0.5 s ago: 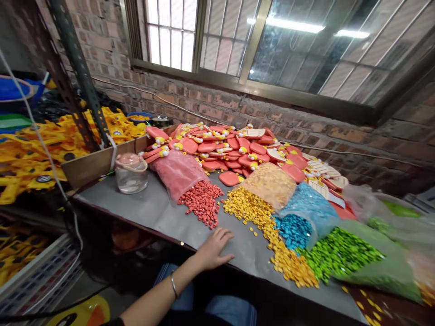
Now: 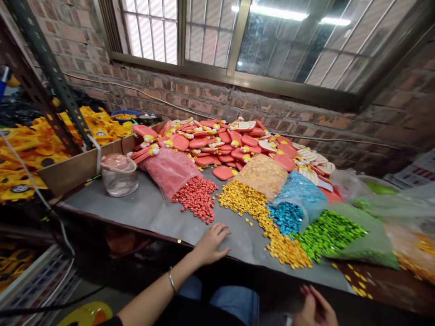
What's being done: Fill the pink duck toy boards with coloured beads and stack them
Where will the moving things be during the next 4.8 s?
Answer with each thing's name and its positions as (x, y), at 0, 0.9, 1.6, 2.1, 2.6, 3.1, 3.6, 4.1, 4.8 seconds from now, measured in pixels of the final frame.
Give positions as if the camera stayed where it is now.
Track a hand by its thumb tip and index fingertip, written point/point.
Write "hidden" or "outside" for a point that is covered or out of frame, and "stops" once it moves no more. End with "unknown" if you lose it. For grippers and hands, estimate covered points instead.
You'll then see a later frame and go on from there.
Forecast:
pink duck toy board with cream slotted face: (224, 173) hidden (235, 179) (238, 237) (240, 235) (230, 234) (233, 238) (236, 238) (230, 236)
left hand: (229, 250)/(233, 236) (227, 248)/(231, 236) (226, 245)/(231, 229) (228, 244)/(229, 228) (232, 252)/(233, 230) (229, 244)/(226, 229) (229, 246)/(228, 229) (232, 258)/(233, 226) (233, 256)/(231, 221)

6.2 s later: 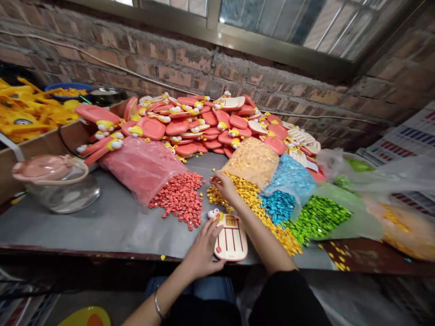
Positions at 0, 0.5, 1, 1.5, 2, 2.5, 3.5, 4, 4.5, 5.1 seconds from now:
pink duck toy board with cream slotted face: (230, 239) (229, 235) (227, 236) (227, 237) (227, 235) (228, 235) (227, 235) (225, 231) stops
left hand: (219, 258)/(224, 227) (219, 253)/(221, 221) (219, 254)/(218, 219) (219, 259)/(218, 219) (220, 259)/(218, 220) (220, 255)/(217, 240) (219, 255)/(218, 240) (217, 251)/(216, 239) (216, 250)/(216, 233) (218, 250)/(216, 230)
right hand: (212, 181)/(210, 182) (239, 208)/(237, 207) (235, 221)/(232, 225) (235, 229)/(232, 227) (217, 240)/(215, 239) (254, 219)/(250, 222) (237, 227)/(232, 229) (231, 223)/(230, 218) (213, 224)/(210, 223) (218, 196)/(215, 195)

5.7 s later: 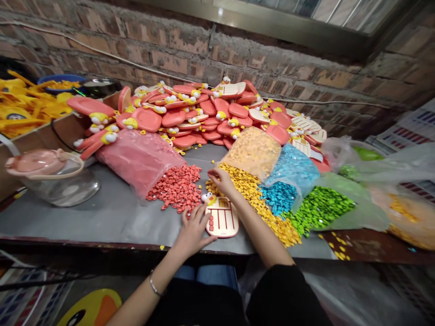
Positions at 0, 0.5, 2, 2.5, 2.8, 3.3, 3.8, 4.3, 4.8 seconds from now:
small yellow bead: hidden hidden hidden hidden hidden hidden (225, 206) (218, 227) (218, 227)
right hand: (209, 175)/(206, 174) (230, 202)/(228, 206) (234, 200)/(233, 199) (230, 202)/(228, 204) (232, 201)/(228, 202) (231, 202)/(228, 202) (227, 210)/(225, 211) (233, 204)/(230, 202) (236, 199)/(234, 199)

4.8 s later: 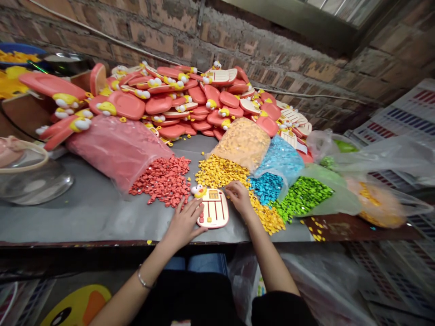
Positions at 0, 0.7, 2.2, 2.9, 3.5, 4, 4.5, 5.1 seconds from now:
left hand: (206, 225)/(206, 207) (206, 225)/(205, 206) (202, 223)/(203, 208) (205, 206)/(209, 195) (201, 218)/(209, 199) stops
right hand: (226, 190)/(224, 191) (219, 200)/(215, 196) (217, 179)/(214, 179) (222, 191)/(219, 188) (221, 201)/(217, 202) (215, 193)/(214, 191) (227, 179)/(224, 182) (221, 185)/(220, 185)

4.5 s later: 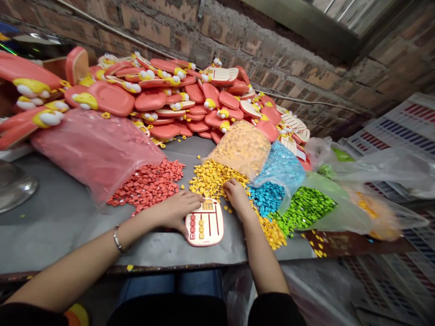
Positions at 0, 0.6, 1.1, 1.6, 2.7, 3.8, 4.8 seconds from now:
right hand: (225, 187)/(220, 190) (219, 196)/(217, 195) (216, 202)/(214, 201) (216, 205)/(215, 205) (205, 213)/(204, 211) (260, 191)/(257, 186) (217, 190)/(216, 185)

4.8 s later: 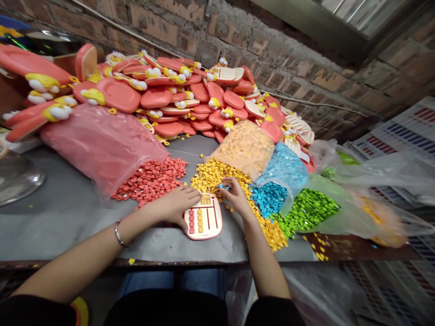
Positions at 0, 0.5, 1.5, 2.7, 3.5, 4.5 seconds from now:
small blue bead: (221, 187) (213, 196) (209, 221) stops
small blue bead: hidden hidden hidden (213, 197) (212, 197) (207, 223)
left hand: (192, 229)/(201, 205) (191, 228)/(199, 205) (191, 229)/(200, 207) (188, 228)/(207, 213) (190, 229)/(206, 206) (189, 229)/(208, 218)
right hand: (220, 188)/(219, 183) (213, 199)/(213, 201) (218, 194)/(214, 194) (213, 198)/(215, 199) (215, 196)/(215, 197) (217, 192)/(218, 189)

